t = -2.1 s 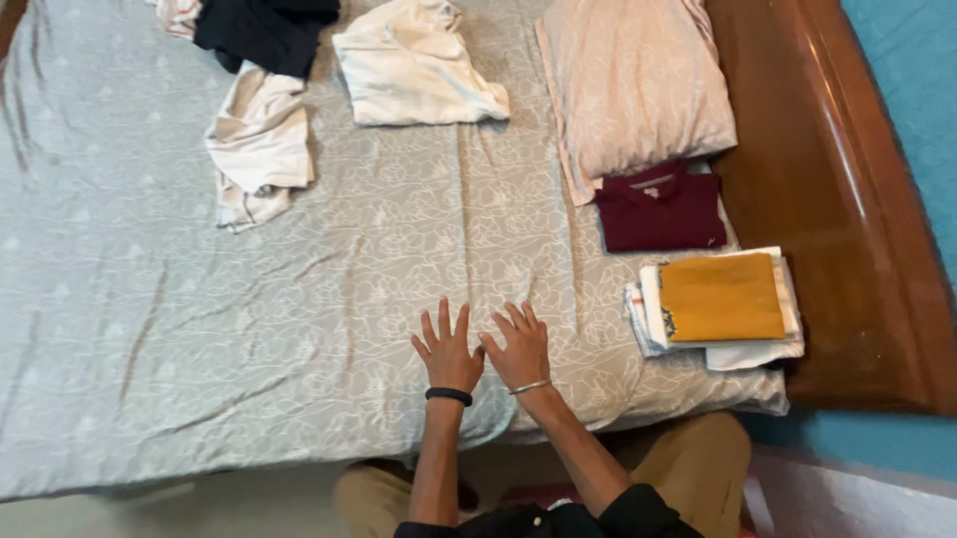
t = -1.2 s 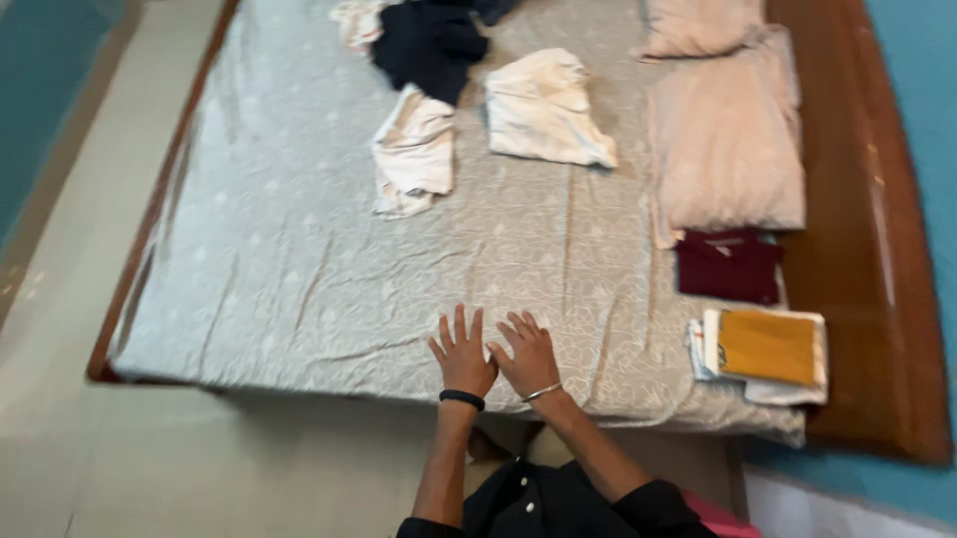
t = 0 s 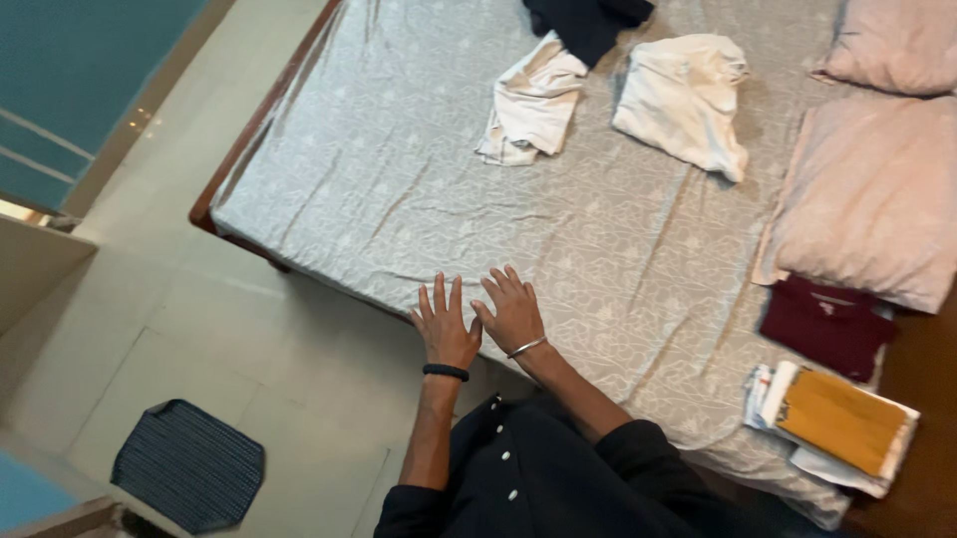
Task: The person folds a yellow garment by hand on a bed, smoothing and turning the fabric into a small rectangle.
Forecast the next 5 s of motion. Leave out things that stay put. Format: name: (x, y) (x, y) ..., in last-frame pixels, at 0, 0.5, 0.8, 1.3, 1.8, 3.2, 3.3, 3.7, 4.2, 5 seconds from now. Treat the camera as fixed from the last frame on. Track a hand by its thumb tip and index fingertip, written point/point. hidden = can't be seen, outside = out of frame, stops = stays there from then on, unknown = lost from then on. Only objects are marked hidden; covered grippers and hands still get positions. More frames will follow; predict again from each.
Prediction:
left hand: (478, 316)/(458, 279) (372, 327)/(344, 289) (333, 331)/(301, 298) (274, 303)/(245, 282) (215, 270)/(186, 253) (75, 186)/(52, 164) (72, 177)/(49, 156) (48, 141)/(29, 120) (37, 97)/(20, 77) (27, 44)/(19, 21)
right hand: (474, 304)/(484, 280) (368, 312)/(377, 288) (325, 317)/(334, 291) (271, 300)/(272, 272) (209, 256)/(207, 234) (80, 179)/(84, 162) (76, 171)/(81, 155) (46, 130)/(51, 113) (45, 89)/(48, 72) (28, 39)/(39, 27)

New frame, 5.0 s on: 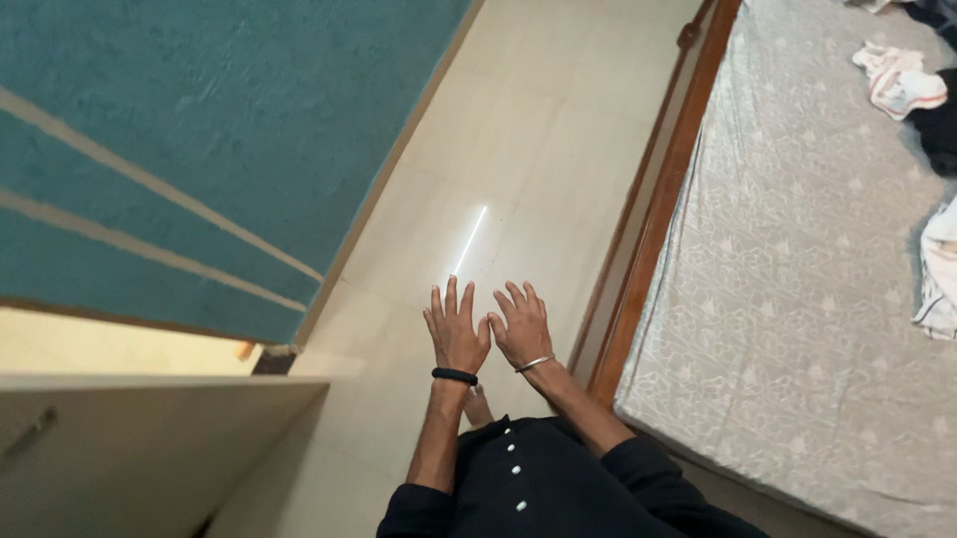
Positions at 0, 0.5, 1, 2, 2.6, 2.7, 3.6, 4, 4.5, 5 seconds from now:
left hand: (485, 319)/(470, 285) (470, 278)/(459, 242) (482, 194)/(474, 158) (511, 68)/(514, 37) (515, 10)/outside (523, 1)/outside outside outside outside outside
right hand: (492, 315)/(497, 291) (477, 269)/(488, 251) (490, 178)/(503, 165) (515, 65)/(530, 61) (522, 1)/(538, 1) outside outside outside outside outside

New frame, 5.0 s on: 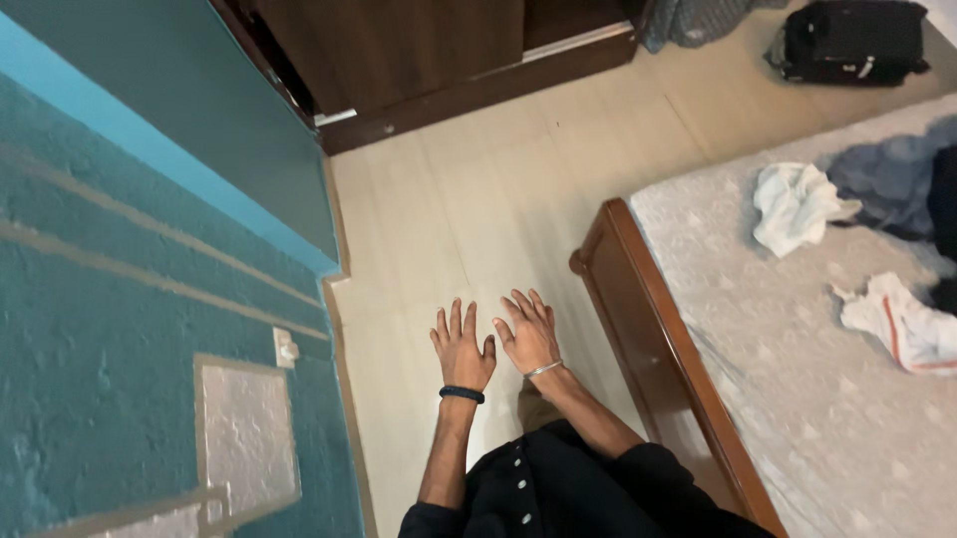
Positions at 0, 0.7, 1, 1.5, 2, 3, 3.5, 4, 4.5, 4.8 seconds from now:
left hand: (489, 339)/(472, 304) (431, 209)/(419, 174) (427, 170)/(420, 136) (426, 145)/(424, 110) (440, 118)/(439, 87) (451, 79)/(455, 50) (463, 62)/(471, 35) (469, 67)/(479, 41) (473, 71)/(487, 49) (477, 65)/(489, 41)
right hand: (497, 322)/(505, 298) (435, 197)/(445, 181) (431, 163)/(442, 148) (434, 134)/(447, 122) (453, 102)/(463, 91) (463, 75)/(475, 64) (472, 61)/(486, 52) (484, 67)/(498, 59) stops

